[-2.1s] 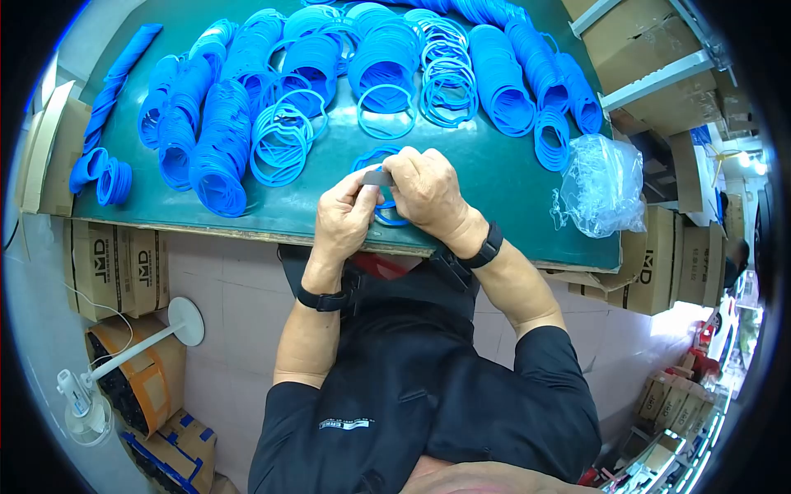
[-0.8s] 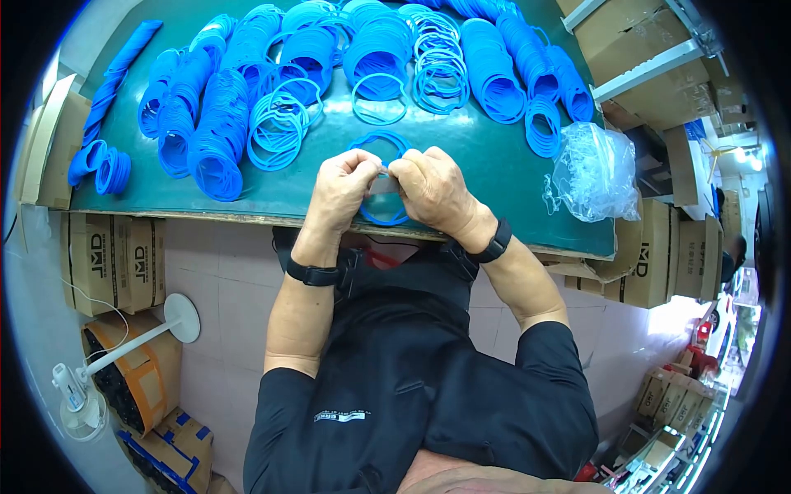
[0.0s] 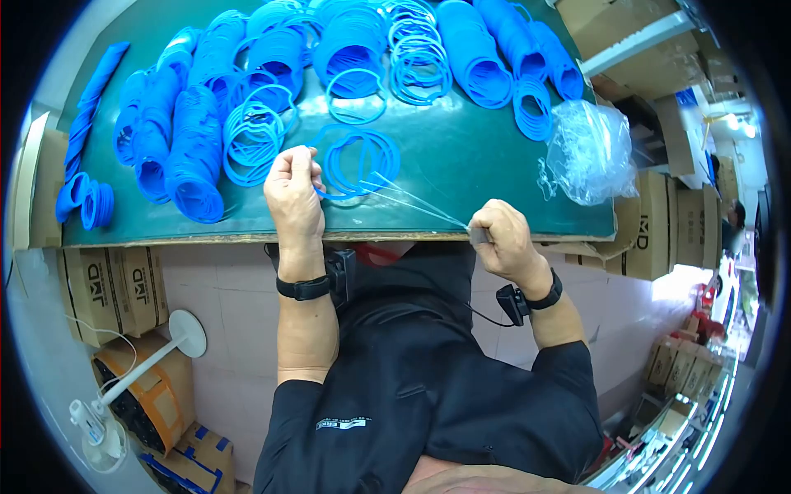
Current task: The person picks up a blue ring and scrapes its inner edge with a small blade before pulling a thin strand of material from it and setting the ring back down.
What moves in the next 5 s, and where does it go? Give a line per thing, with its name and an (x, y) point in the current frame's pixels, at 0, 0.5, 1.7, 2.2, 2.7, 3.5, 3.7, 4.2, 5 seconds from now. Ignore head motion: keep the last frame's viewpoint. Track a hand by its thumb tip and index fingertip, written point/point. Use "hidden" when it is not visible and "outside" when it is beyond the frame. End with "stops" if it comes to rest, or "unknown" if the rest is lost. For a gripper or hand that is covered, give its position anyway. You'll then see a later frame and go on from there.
small metal blade: (478, 235) (577, 206) (386, 86) (381, 100) (387, 127) (377, 129) (377, 125) (361, 153) (353, 156)
blue ring: (356, 96) (356, 96) (357, 98) (352, 117) (346, 165) (376, 184) (376, 182) (375, 183) (370, 187)
thin translucent strand: (418, 204) (517, 189) (541, 172) stops
left hand: (301, 146)/(312, 151) (311, 151)/(319, 157) (339, 160)/(330, 143) (327, 155)/(293, 125) (296, 159)/(308, 148) (348, 165)/(354, 159) (347, 165)/(354, 158) (352, 165)/(358, 153) (343, 168)/(350, 156)
right hand: (476, 231)/(477, 226) (564, 197)/(569, 197) (378, 85)/(388, 87) (388, 108)/(397, 102) (375, 144)/(383, 144) (381, 141)/(390, 123) (383, 135)/(390, 126) (370, 158)/(377, 156) (368, 165)/(373, 164)

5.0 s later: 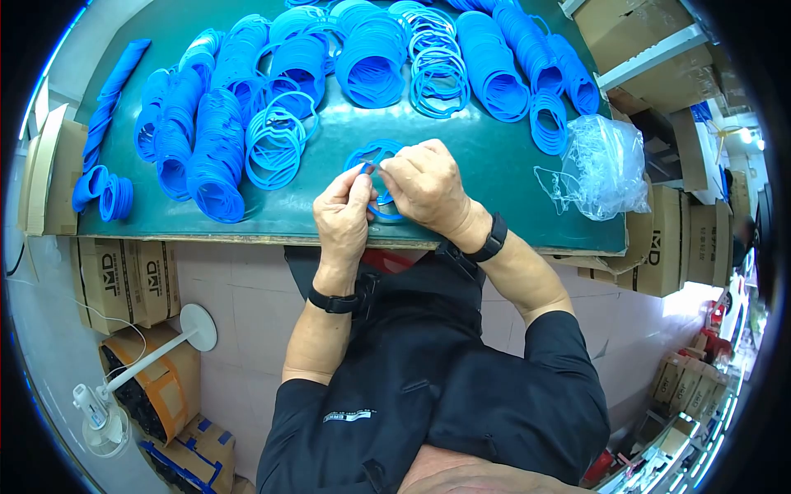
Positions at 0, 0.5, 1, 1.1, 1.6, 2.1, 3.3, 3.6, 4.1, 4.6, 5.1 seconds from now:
small metal blade: (373, 167) (368, 172) (376, 162) (376, 160) (378, 185) (390, 193) (515, 238) (526, 227) (594, 181) (562, 164) (396, 76)
blue ring: (388, 196) (385, 199) (389, 195) (390, 196) (392, 196) (396, 209) (376, 169) (376, 174) (372, 181) hidden hidden
thin translucent strand: hidden hidden hidden hidden hidden hidden (454, 207) (459, 204) (559, 178) hidden hidden
left hand: (362, 177)/(370, 166) (358, 177)/(367, 166) (361, 175)/(369, 166) (365, 176)/(373, 168) (381, 187)/(386, 169) (368, 180)/(381, 172) (338, 153)/(349, 157) (338, 155)/(348, 160) (347, 160)/(349, 157) (362, 167)/(353, 153) (357, 168)/(353, 158)
right hand: (387, 176)/(391, 176) (388, 181)/(391, 181) (389, 168)/(390, 163) (389, 169)/(390, 165) (390, 176)/(391, 173) (402, 187)/(400, 179) (506, 236)/(517, 231) (520, 226)/(524, 220) (599, 191)/(603, 186) (561, 171)/(562, 152) (396, 85)/(411, 84)

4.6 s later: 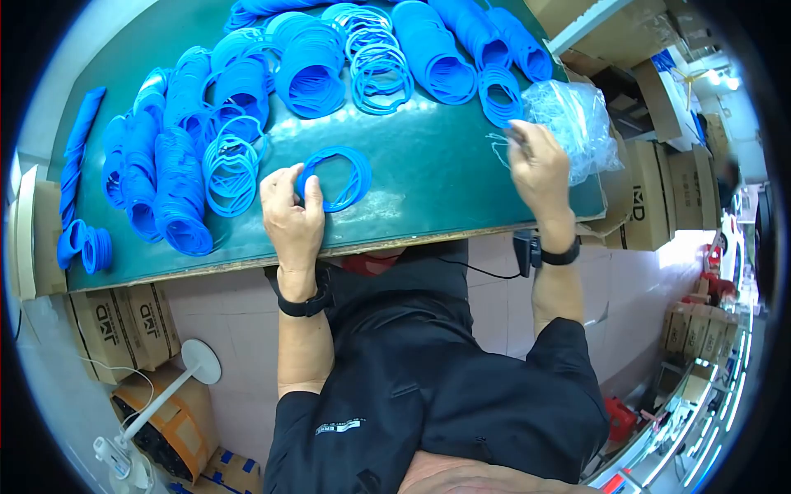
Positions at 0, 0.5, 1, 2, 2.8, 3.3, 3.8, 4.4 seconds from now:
small metal blade: (515, 136) (335, 81) (345, 81) (354, 143) (313, 166) (312, 174) (305, 178) (303, 179)
blue ring: hidden (318, 91) (319, 94) (341, 187) (335, 197) (331, 198) stops
left hand: (312, 178)/(301, 166) (307, 180)/(302, 171) (308, 180)/(303, 175) (314, 182)/(323, 179) (309, 181)/(315, 176) stops
right hand: (516, 143)/(513, 124) (336, 90)/(351, 86) (338, 85)/(351, 83) (344, 157)/(348, 151) (326, 172)/(324, 163) (324, 174)/(328, 173) (321, 181)/(324, 183) (325, 181)/(327, 181)

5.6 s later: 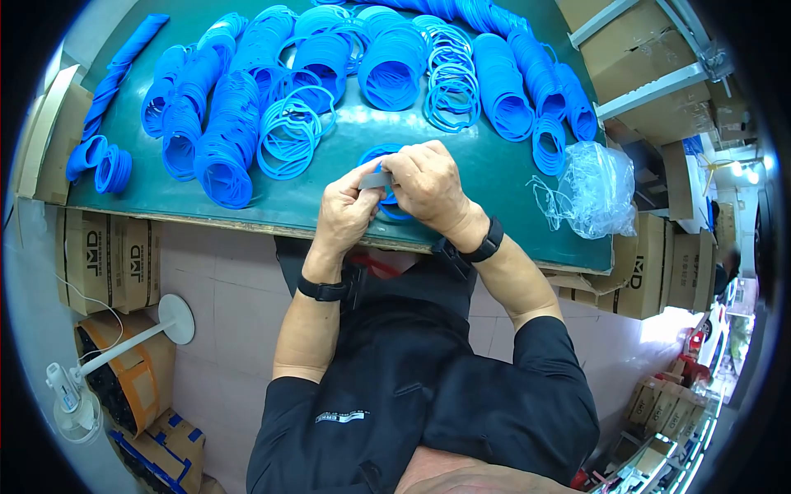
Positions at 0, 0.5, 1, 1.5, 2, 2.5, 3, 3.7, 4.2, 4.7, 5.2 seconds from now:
small metal blade: (376, 180) (387, 183) (425, 219) (565, 208) (566, 183) (416, 90) (422, 84) (423, 149) (391, 156) (382, 167) (380, 168)
blue ring: (393, 198) (390, 206) (368, 168) (379, 171) hidden hidden hidden hidden hidden hidden hidden
blue ring: hidden hidden hidden hidden hidden (394, 86) (393, 86) (412, 190) (396, 192) (393, 197) (390, 198)
thin translucent strand: hidden hidden (398, 206) (549, 199) hidden hidden hidden hidden hidden hidden hidden
left hand: (376, 182)/(385, 162) (368, 171)/(380, 169) (335, 151)/(342, 152) (354, 155)/(357, 153) (367, 165)/(360, 150) (364, 163)/(358, 153) (364, 164)/(359, 155) (383, 173)/(389, 170) (378, 177)/(382, 166) (373, 176)/(380, 167) (368, 176)/(376, 166)
right hand: (392, 172)/(390, 170) (401, 179)/(400, 174) (438, 211)/(438, 206) (571, 216)/(574, 209) (561, 181)/(565, 165) (407, 91)/(426, 86) (413, 83)/(425, 85) (413, 165)/(409, 153) (401, 165)/(407, 161) (394, 172)/(402, 176) (393, 176)/(399, 178)

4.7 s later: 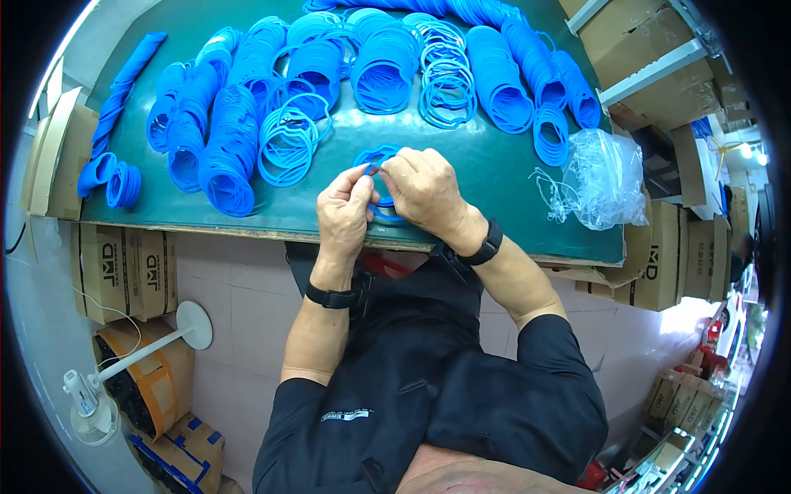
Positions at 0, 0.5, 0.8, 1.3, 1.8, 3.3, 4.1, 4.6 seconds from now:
small metal blade: (374, 169) (372, 170) (370, 172) (379, 162) (373, 185) (568, 211) (417, 89) (412, 76)
blue ring: (389, 198) (386, 199) (385, 200) (389, 195) (393, 200) (374, 171) hidden hidden
left hand: (367, 178)/(375, 168) (362, 178)/(370, 168) (360, 179)/(370, 168) (363, 176)/(372, 166) (376, 184)/(381, 168) (350, 160)/(347, 154) stops
right hand: (387, 173)/(395, 176) (387, 177)/(392, 178) (388, 181)/(391, 180) (391, 166)/(394, 167) (384, 178)/(389, 175) (572, 214)/(577, 201) (408, 91)/(423, 86) (407, 83)/(418, 85)

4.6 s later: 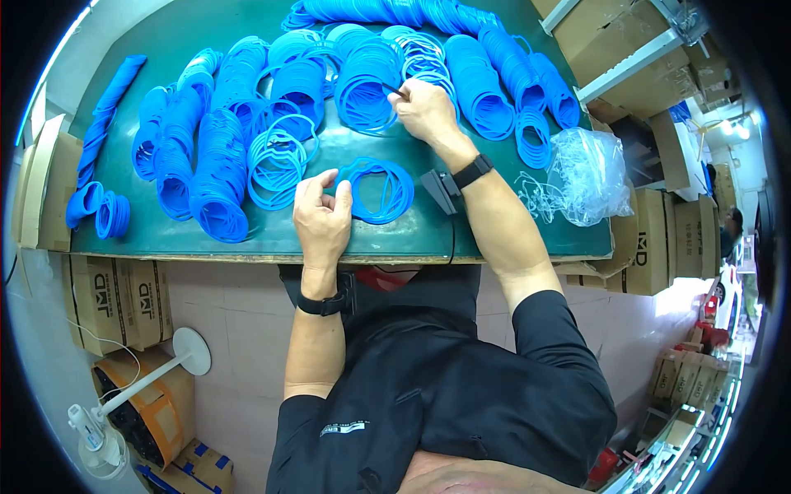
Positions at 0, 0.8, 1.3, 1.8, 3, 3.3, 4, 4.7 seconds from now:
small metal blade: (395, 91) (461, 122) (460, 124) (439, 148) (372, 179) (371, 188) stops
blue ring: (368, 105) (411, 136) (413, 143) (401, 194) (385, 215) stops
left hand: (345, 185)/(335, 173) (340, 183)/(340, 177) (384, 202)/(369, 176) (352, 187)/(351, 176) (363, 197)/(367, 185) (361, 195)/(368, 185) stops
right hand: (390, 99)/(401, 100) (437, 128)/(437, 136) (437, 130)/(439, 136) (420, 167)/(423, 171) (382, 188)/(393, 189) (381, 194)/(392, 198) (380, 198)/(389, 200) (389, 189)/(393, 193)

